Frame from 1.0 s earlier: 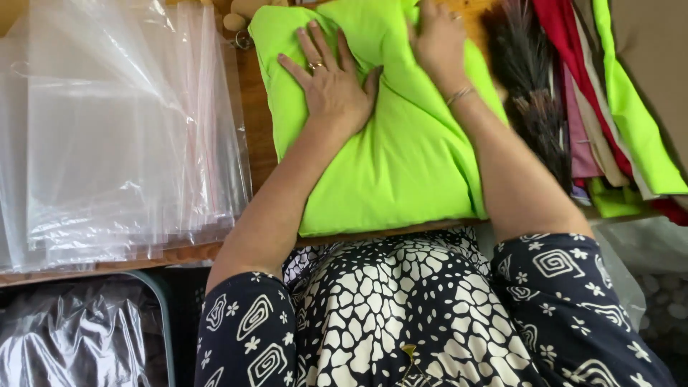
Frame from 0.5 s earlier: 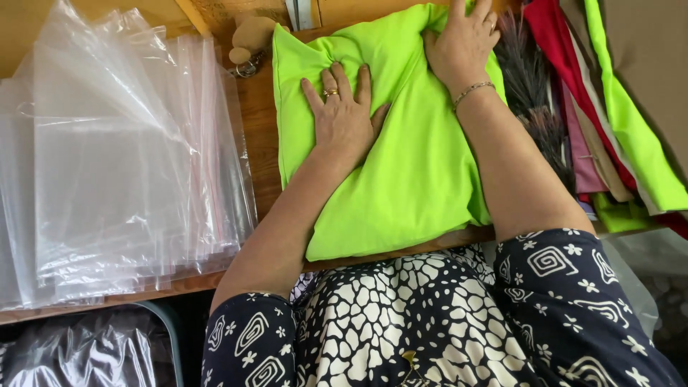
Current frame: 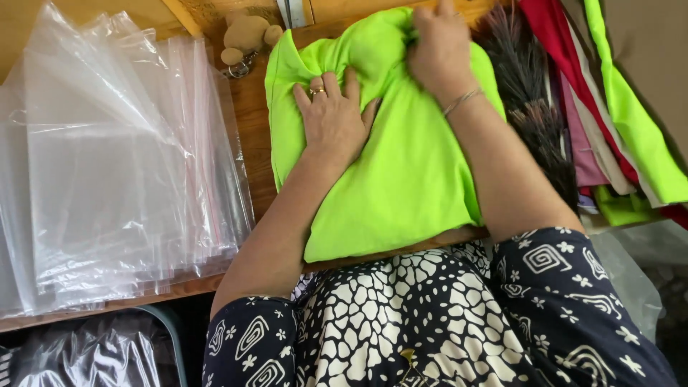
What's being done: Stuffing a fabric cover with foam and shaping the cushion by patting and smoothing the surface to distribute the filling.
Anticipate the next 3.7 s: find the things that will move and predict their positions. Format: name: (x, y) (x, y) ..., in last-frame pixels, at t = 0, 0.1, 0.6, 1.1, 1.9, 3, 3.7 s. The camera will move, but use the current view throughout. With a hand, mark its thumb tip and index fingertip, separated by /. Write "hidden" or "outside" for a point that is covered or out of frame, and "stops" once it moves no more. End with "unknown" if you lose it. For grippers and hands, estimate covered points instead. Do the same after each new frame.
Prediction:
lime green cushion: (387, 138) (389, 140) (394, 133) (407, 146) (400, 127) (404, 132) (396, 148)
left hand: (378, 101)/(349, 83) (376, 99)/(350, 92) (345, 75)/(329, 93) (345, 113)/(297, 76) (346, 78)/(290, 74) (358, 107)/(350, 86) (422, 248)/(426, 200)
right hand: (411, 51)/(413, 33) (441, 34)/(453, 10) (486, 137)/(480, 109) (441, 54)/outside (421, 52)/(452, 22) (444, 62)/(439, 50) (559, 136)/(567, 122)

